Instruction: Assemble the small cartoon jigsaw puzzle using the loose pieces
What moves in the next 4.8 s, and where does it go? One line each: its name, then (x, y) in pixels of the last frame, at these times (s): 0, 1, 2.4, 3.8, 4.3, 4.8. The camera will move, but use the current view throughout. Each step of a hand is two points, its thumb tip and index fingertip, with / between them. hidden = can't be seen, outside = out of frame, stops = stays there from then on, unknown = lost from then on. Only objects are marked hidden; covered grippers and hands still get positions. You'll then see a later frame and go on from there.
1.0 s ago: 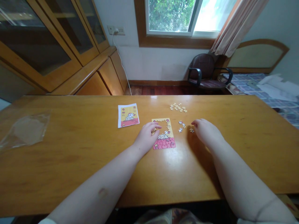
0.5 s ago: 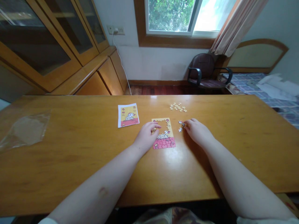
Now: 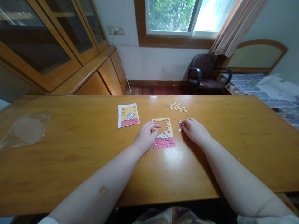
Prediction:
white patterned jigsaw piece: (180, 130) (179, 131) (165, 137) (162, 136) stops
left hand: (156, 130)/(161, 128) (157, 130)/(160, 129) (159, 133)/(162, 131) (162, 137)/(163, 135) (160, 135)/(161, 134) (159, 134)/(160, 134)
right hand: (183, 126)/(182, 126) (181, 129)/(179, 130) (169, 138)/(166, 139) (169, 138)/(171, 143) (169, 138)/(167, 140) (168, 138)/(165, 138)

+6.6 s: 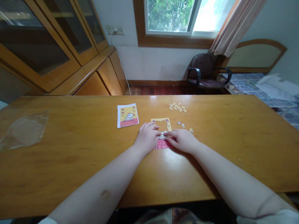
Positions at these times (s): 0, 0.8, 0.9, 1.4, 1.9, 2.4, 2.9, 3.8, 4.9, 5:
white and pink jigsaw piece: (179, 123) (179, 123) (179, 123) (179, 123) (179, 125) (177, 129) (176, 133) (176, 136) (169, 138) (167, 139)
right hand: (167, 138)/(164, 135) (167, 138)/(164, 135) (167, 138)/(165, 134) (172, 131)/(171, 129) (179, 125)/(176, 124) (179, 130)/(176, 129) (179, 134)/(176, 132) (178, 138)/(177, 136) (170, 138)/(169, 138) (169, 143)/(169, 143)

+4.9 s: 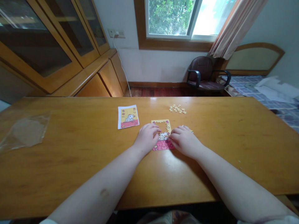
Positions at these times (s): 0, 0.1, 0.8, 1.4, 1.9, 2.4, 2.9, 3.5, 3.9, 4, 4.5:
white and pink jigsaw piece: (169, 139) (167, 140) (163, 137) (162, 136) (162, 134) (162, 133) stops
right hand: (170, 140)/(169, 140) (169, 144)/(169, 144) (165, 151)/(164, 141) (164, 151)/(162, 139) (163, 150)/(162, 136) (163, 149)/(162, 135) stops

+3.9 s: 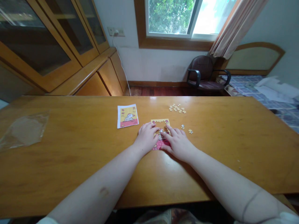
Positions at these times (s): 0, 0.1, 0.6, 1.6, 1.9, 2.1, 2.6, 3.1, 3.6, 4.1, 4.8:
yellow jigsaw piece: (191, 131) (191, 131) (191, 131) (191, 131) (191, 131) (191, 131) (191, 131) (188, 133) (184, 137) (179, 140) (179, 141)
right hand: (160, 147)/(161, 133) (161, 147)/(161, 133) (161, 147)/(162, 133) (162, 145)/(162, 131) (162, 145)/(162, 132) (162, 145)/(162, 131) (192, 130)/(194, 130) (191, 133)/(190, 135) (185, 137)/(187, 137) (184, 141)/(181, 140) (182, 142)/(181, 142)

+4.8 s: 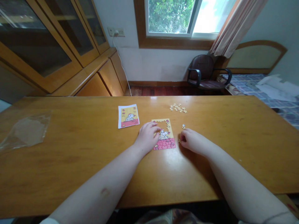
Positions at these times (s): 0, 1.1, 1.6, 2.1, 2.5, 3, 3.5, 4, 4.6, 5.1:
yellow jigsaw piece: (180, 141) (176, 141) (165, 140) (164, 139) (160, 137) (158, 136) (157, 136) stops
left hand: (158, 132)/(161, 131) (158, 132)/(161, 130) (158, 132)/(161, 131) (164, 141)/(164, 140) (158, 137)/(163, 136) (159, 137)/(161, 136) (159, 138)/(159, 135) (158, 137)/(158, 134) stops
right hand: (183, 142)/(182, 142) (178, 143)/(176, 142) (169, 138)/(166, 137) (173, 131)/(170, 130) stops

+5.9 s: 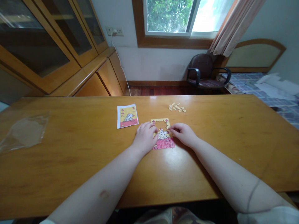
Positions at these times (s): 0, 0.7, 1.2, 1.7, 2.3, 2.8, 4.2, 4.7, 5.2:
white black-marked jigsaw piece: hidden hidden hidden hidden (183, 125) (183, 128) (169, 141) (168, 140) (168, 139)
right hand: (171, 131)/(168, 131) (171, 131)/(168, 131) (171, 131)/(168, 131) (171, 131)/(168, 131) (184, 124)/(184, 124) (183, 127)/(183, 128) (171, 141)/(172, 144) (171, 143)/(169, 142) (170, 142)/(171, 140)

